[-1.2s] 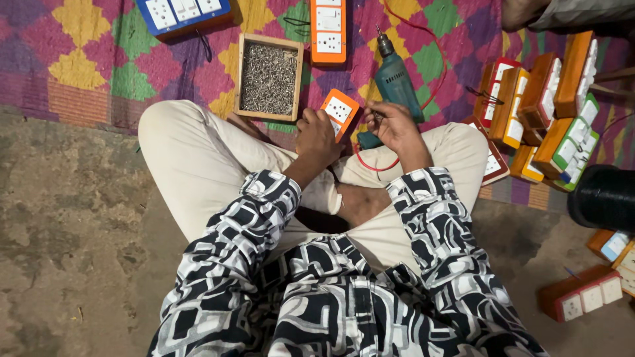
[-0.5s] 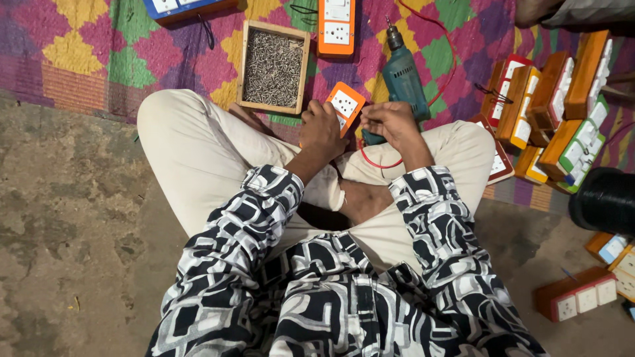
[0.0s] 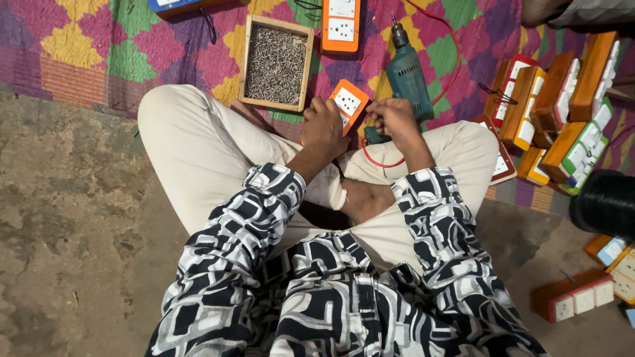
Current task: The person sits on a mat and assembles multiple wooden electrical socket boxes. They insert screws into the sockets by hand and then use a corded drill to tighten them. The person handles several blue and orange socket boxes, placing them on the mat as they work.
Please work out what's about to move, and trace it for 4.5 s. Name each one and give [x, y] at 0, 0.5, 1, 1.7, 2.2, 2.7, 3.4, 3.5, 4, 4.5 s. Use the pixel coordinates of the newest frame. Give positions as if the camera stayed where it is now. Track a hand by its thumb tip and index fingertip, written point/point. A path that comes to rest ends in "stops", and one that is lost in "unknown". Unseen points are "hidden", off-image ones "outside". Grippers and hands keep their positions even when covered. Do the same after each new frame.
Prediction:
right hand: [373, 107]/[370, 111] [359, 120]/[365, 116] [364, 111]/[365, 110] [369, 112]/[370, 106] [369, 106]/[371, 105] [364, 105]/[364, 108] [351, 101]/[354, 112] [350, 103]/[352, 113] [349, 104]/[354, 113] [354, 114]/[357, 105]

